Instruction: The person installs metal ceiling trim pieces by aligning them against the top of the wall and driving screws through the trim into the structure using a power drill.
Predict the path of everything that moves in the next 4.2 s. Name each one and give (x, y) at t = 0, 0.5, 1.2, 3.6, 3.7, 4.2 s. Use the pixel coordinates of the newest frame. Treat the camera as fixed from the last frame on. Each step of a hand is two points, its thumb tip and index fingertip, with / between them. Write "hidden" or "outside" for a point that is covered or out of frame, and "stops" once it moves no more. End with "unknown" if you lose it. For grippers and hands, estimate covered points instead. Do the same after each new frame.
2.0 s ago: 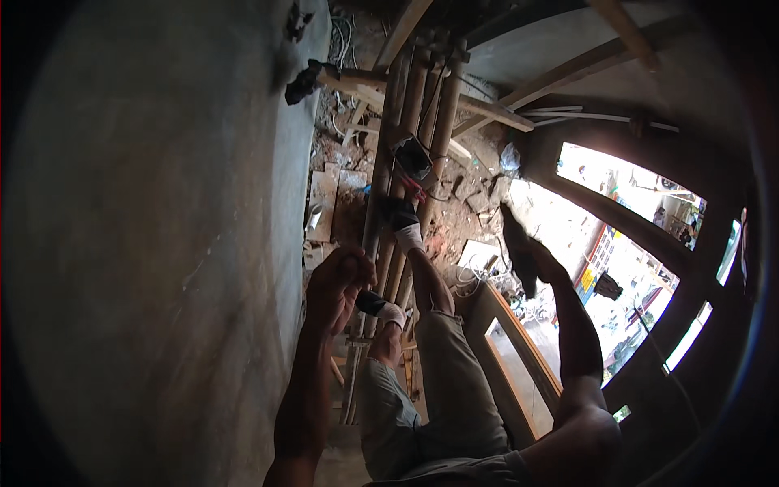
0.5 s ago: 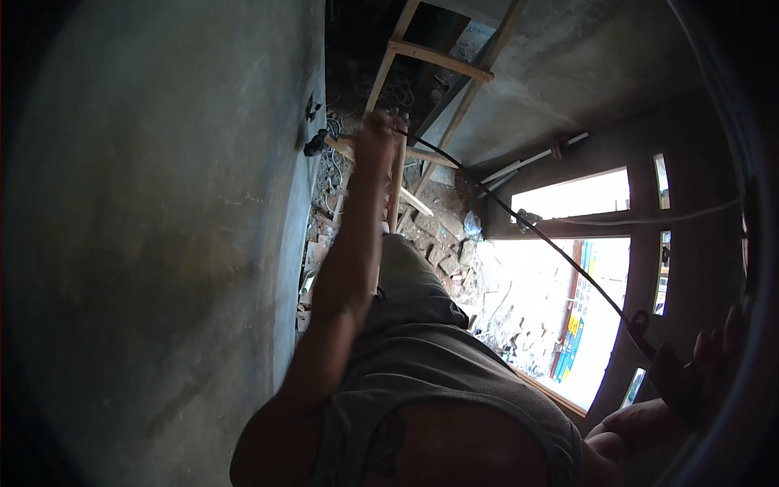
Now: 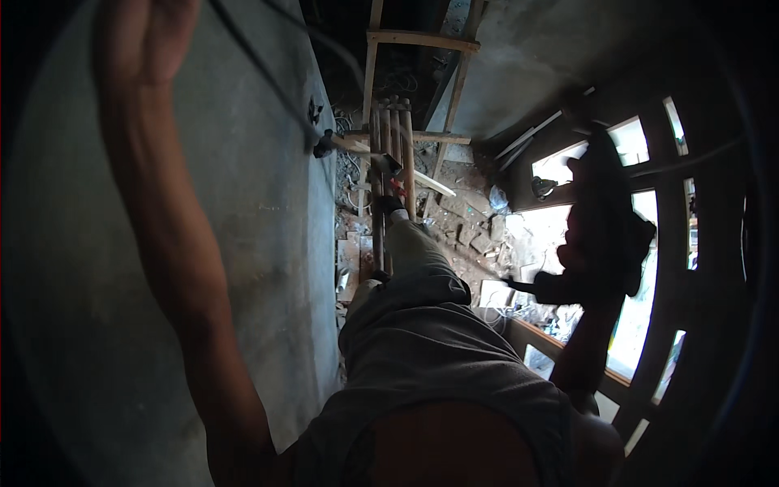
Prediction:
teal corded power drill: (605, 219) (434, 108) (599, 94) (319, 256) (317, 261) (315, 237)
black power cord with plug: (286, 103) (390, 139) (472, 176) hidden hidden (339, 292)
right hand: (605, 208)/(589, 186) (474, 96)/(449, 75) (612, 64)/(596, 64) (294, 257)/(307, 270) (292, 255)/(308, 269) (314, 233)/(310, 242)

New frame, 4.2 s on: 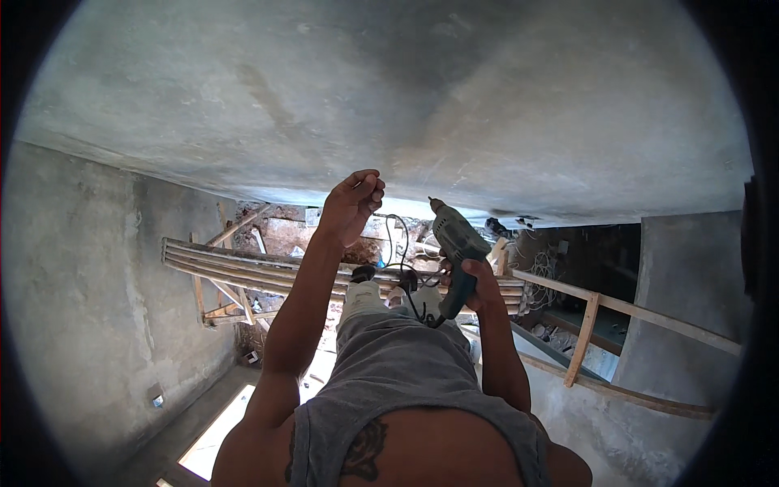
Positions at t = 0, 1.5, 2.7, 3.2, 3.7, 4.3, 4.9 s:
teal corded power drill: (459, 247) (489, 248) (463, 224) (455, 235) (505, 214) outside hidden
black power cord with plug: (405, 262) (441, 285) (363, 266) (327, 256) (372, 255) (197, 123) (244, 79)
small black screw: hidden (421, 167) (422, 99) (429, 95) (494, 45) hidden hidden
left hand: (370, 172)/(378, 168) (408, 151)/(412, 150) (278, 84)/(294, 83) unknown
right hand: (467, 252)/(450, 238) (491, 287)/(481, 254) (450, 275)/(441, 240) (436, 283)/(433, 244) (477, 267)/(479, 203) (356, 36)/outside outside

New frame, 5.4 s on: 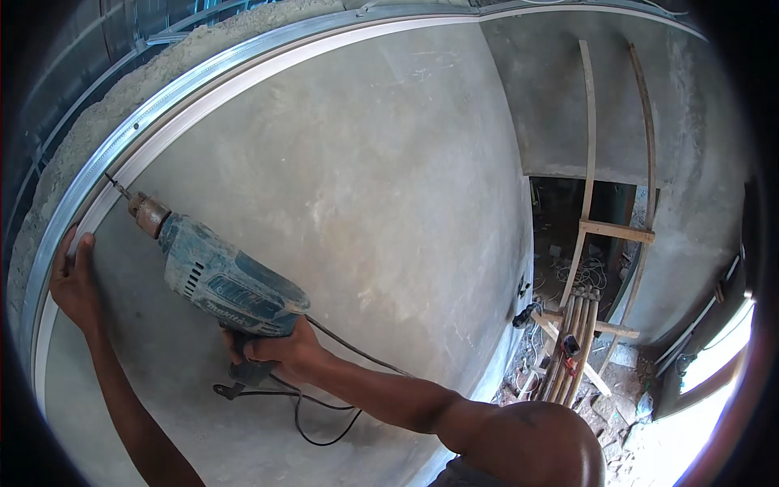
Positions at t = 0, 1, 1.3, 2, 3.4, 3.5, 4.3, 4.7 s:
teal corded power drill: (229, 286) (221, 272) (224, 267) (220, 269) (214, 282) (212, 282) stops
black power cord with plug: (319, 404) (275, 402) (279, 401) (277, 401) (277, 419) stops
small black screw: (110, 179) (127, 173) (131, 171) (128, 171) (126, 176) stops
left hand: (85, 233)/(72, 225) (98, 234)/(82, 227) (101, 232)/(87, 223) (102, 227)/(89, 219) (106, 232)/(91, 223) stops
right hand: (250, 352)/(227, 308) (234, 328)/(218, 290) (238, 325)/(219, 283) (233, 322)/(214, 288) (226, 339)/(207, 309) (226, 340)/(207, 310) (220, 341)/(202, 303) (219, 340)/(201, 300)

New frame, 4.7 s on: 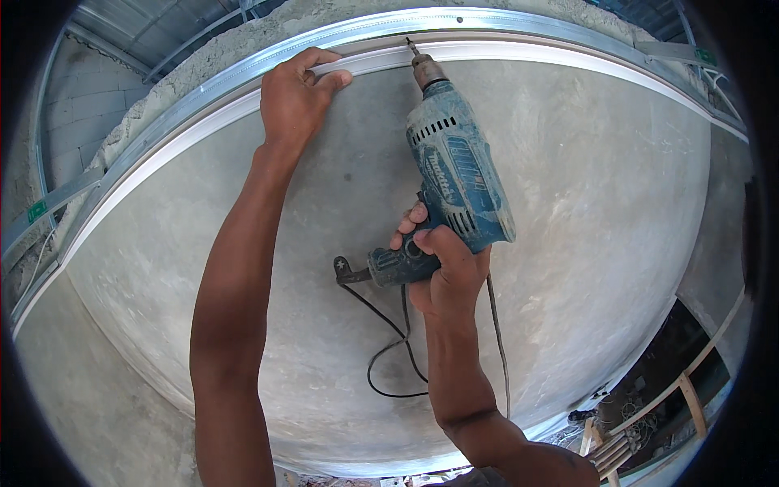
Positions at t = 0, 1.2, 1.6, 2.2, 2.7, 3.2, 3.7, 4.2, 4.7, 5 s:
teal corded power drill: (455, 174) (442, 171) (460, 197) (601, 354) (618, 457) (647, 483) hidden hidden hidden hidden
black power cord with plug: (405, 340) (405, 339) (408, 349) (491, 442) outside outside (647, 458) (673, 435) (695, 399) (688, 411)
left hand: (348, 74)/(336, 58) (353, 76)/(338, 58) (351, 79)/(337, 59) (336, 80)/(322, 81) (490, 445)/(493, 446) (551, 423)/(555, 429) (650, 384)/(653, 385) (698, 342)/(700, 348) (729, 309)/(726, 316) (730, 302)/(726, 310)
right hand: (422, 231)/(430, 187) (409, 220)/(420, 171) (429, 260)/(438, 203) (560, 417)/(570, 364) outside/(596, 466) unknown

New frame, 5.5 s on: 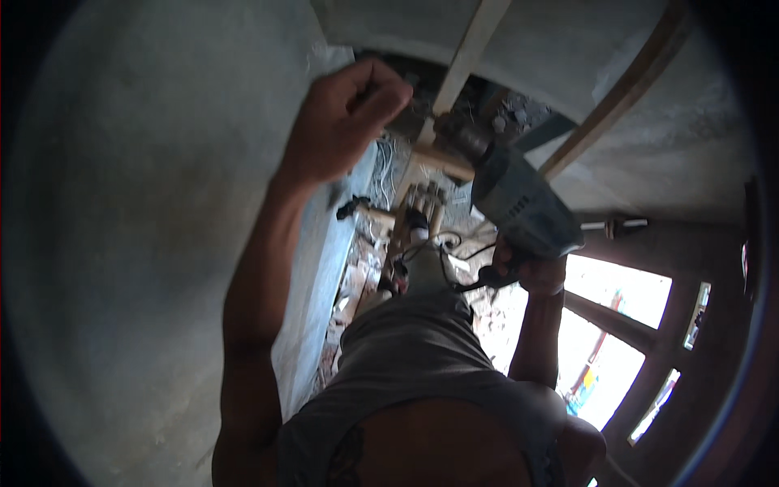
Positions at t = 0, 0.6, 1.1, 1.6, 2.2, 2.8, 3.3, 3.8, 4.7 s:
teal corded power drill: (521, 207) (519, 124) (501, 92) (477, 52) (396, 27) (361, 23) (361, 26) (361, 18) (377, 16)
black power cord with plug: (446, 253) (462, 158) (440, 146) (403, 119) (338, 100) (308, 82) (311, 96) (316, 63) (321, 61)
small black screw: (417, 95) (424, 29) outside outside outside (240, 3) outside outside outside
left hand: (405, 92)/(400, 105) (418, 16)/(415, 30) outside unknown
right hand: (517, 266)/(512, 214) (532, 171)/(516, 123) (509, 142)/(488, 98) (492, 102)/(457, 60) (411, 62)/(380, 32) (374, 55)/(347, 28) (374, 61)/(351, 22) (372, 49)/(348, 18) (387, 48)/(364, 14)

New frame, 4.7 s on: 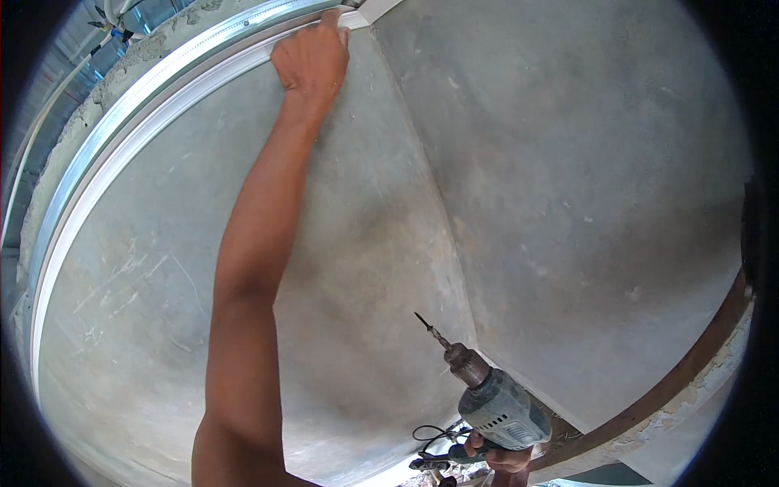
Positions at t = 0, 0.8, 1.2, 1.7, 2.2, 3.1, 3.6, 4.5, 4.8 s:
teal corded power drill: (502, 410) (505, 417) (486, 411) (524, 408) (470, 372) hidden hidden hidden hidden
black power cord with plug: (435, 437) (416, 439) (429, 441) (436, 462) (365, 469) outside outside (428, 455) (301, 416)
small black screw: (422, 320) (468, 294) (404, 320) (462, 306) (381, 184) (686, 314) hidden (716, 336) (655, 191)
left hand: (348, 22)/(333, 8) (291, 24)/(265, 10) (309, 20)/outside (214, 61)/(196, 42) (229, 54)/(208, 41) outside outside (433, 473)/(442, 460) (229, 358)/(226, 349)
right hand: (488, 451)/(494, 399) (474, 461)/(493, 410) (471, 452)/(488, 401) (506, 453)/(505, 402) (448, 442)/(448, 381) unknown

